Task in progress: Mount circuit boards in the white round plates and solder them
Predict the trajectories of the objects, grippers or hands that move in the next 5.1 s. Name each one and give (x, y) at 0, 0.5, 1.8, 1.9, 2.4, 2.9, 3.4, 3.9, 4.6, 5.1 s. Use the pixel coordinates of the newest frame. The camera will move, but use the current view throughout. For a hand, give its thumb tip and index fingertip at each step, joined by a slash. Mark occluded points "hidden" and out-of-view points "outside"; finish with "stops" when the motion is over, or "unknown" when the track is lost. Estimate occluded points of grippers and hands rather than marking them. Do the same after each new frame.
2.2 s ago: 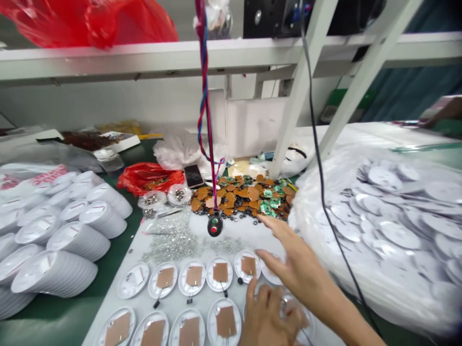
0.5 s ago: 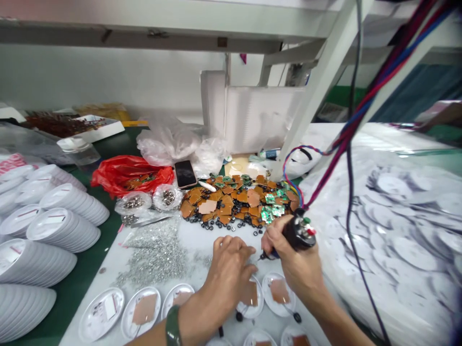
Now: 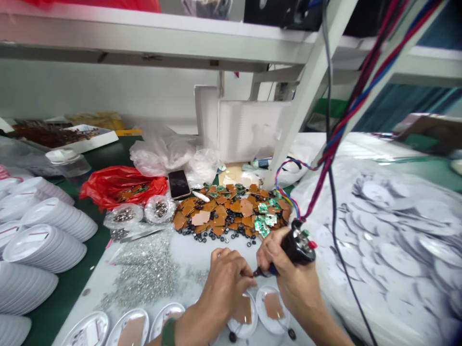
black and blue corded electric screwdriver: (291, 249) hidden (292, 281) (291, 281) (336, 293) (349, 303) (354, 303) (345, 302) (292, 279) (299, 280)
left hand: (251, 279)/(251, 284) (249, 297)/(262, 301) outside/(279, 315) outside/(279, 315) (275, 320)/(270, 315) (280, 324)/(272, 325) (276, 316)/(279, 327) (276, 317)/(280, 326) outside/(279, 319) outside/(278, 318)

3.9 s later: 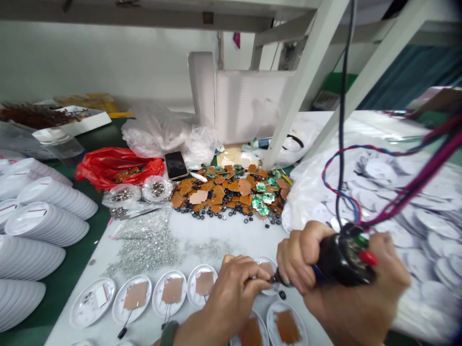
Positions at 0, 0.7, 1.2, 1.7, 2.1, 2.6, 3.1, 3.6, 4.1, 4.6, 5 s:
black and blue corded electric screwdriver: (335, 261) (283, 247) (291, 247) (251, 210) (247, 210) (267, 221) (280, 235) (288, 238) (274, 241) (243, 248) (240, 250)
left hand: (268, 282)/(271, 289) (277, 307)/(271, 285) (279, 311)/(271, 284) (253, 275)/(253, 278) (227, 242)/(233, 235) (239, 251)/(235, 256) (243, 267)/(241, 272) (240, 265)/(244, 271) (238, 272)/(242, 279) (246, 302)/(244, 281) (247, 304)/(243, 285)
right hand: (378, 223)/(318, 264) (298, 221)/(267, 250) (312, 219)/(271, 248) (271, 185)/(244, 207) (265, 186)/(239, 208) (297, 186)/(261, 220) (314, 197)/(270, 240) (335, 199)/(279, 244) (309, 202)/(264, 246) (257, 220)/(229, 254) (247, 226)/(223, 260)

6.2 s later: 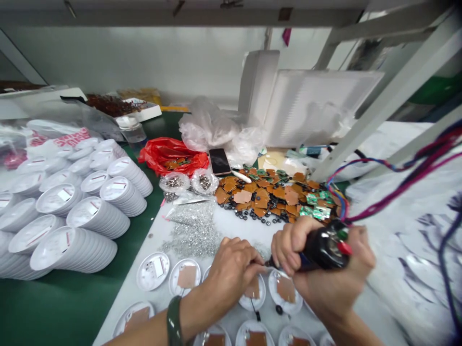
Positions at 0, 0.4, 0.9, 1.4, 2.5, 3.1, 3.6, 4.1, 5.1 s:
black and blue corded electric screwdriver: (318, 250) (315, 240) (327, 254) (319, 258) (314, 260) (291, 258) (264, 260) (261, 244) (256, 248)
left hand: (263, 268)/(262, 268) (257, 258)/(253, 265) (248, 265)/(251, 275) (251, 279)/(253, 281) (251, 277)/(256, 287) (251, 313)/(258, 291) (247, 309)/(257, 298) (250, 317)/(259, 298) (228, 276)/(227, 280)
right hand: (361, 216)/(304, 252) (368, 207)/(303, 240) (396, 220)/(316, 257) (375, 223)/(306, 265) (363, 224)/(301, 265) (320, 228)/(273, 264) (277, 234)/(248, 269) (286, 218)/(247, 250) (296, 210)/(245, 255)

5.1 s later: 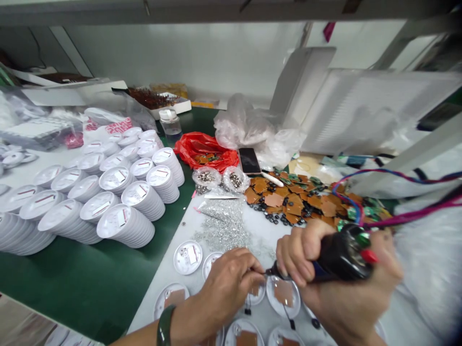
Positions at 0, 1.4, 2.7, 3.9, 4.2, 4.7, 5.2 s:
black and blue corded electric screwdriver: (333, 258) (270, 256) (276, 258) (245, 238) (251, 238) (255, 239) (232, 242)
left hand: (260, 276)/(261, 281) (244, 307)/(253, 288) (257, 317)/(258, 294) (261, 320)/(252, 301) (221, 270)/(227, 266) (227, 268)/(225, 274) (228, 309)/(224, 277)
right hand: (394, 225)/(319, 262) (290, 231)/(254, 262) (300, 231)/(258, 266) (265, 214)/(233, 241) (279, 210)/(240, 243) (286, 206)/(243, 245) (254, 212)/(219, 250)

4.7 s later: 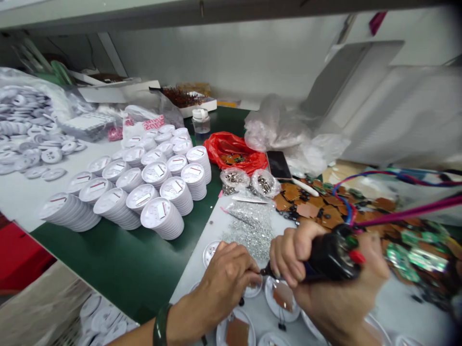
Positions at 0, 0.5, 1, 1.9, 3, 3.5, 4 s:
black and blue corded electric screwdriver: (326, 258) (294, 255) (262, 250) (304, 243) (298, 227) (275, 224) (237, 221)
left hand: (259, 275)/(257, 282) (258, 318)/(254, 284) (263, 318)/(252, 284) (245, 277)/(254, 273) (247, 244)/(254, 248) (242, 252)/(242, 254) (196, 274)/(209, 265)
right hand: (374, 227)/(309, 262) (324, 227)/(276, 261) (277, 225)/(247, 256) (331, 213)/(285, 245) (341, 197)/(282, 230) (318, 189)/(263, 229) (263, 190)/(225, 228)

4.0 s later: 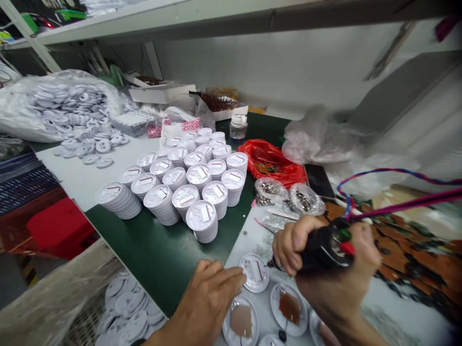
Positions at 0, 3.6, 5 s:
black and blue corded electric screwdriver: (323, 249) (396, 293) (283, 256)
left hand: (235, 287)/(247, 280) (255, 281)/(256, 267) (266, 276)/(257, 263)
right hand: (364, 220)/(304, 254) (428, 250)/(353, 287) (301, 227)/(263, 265)

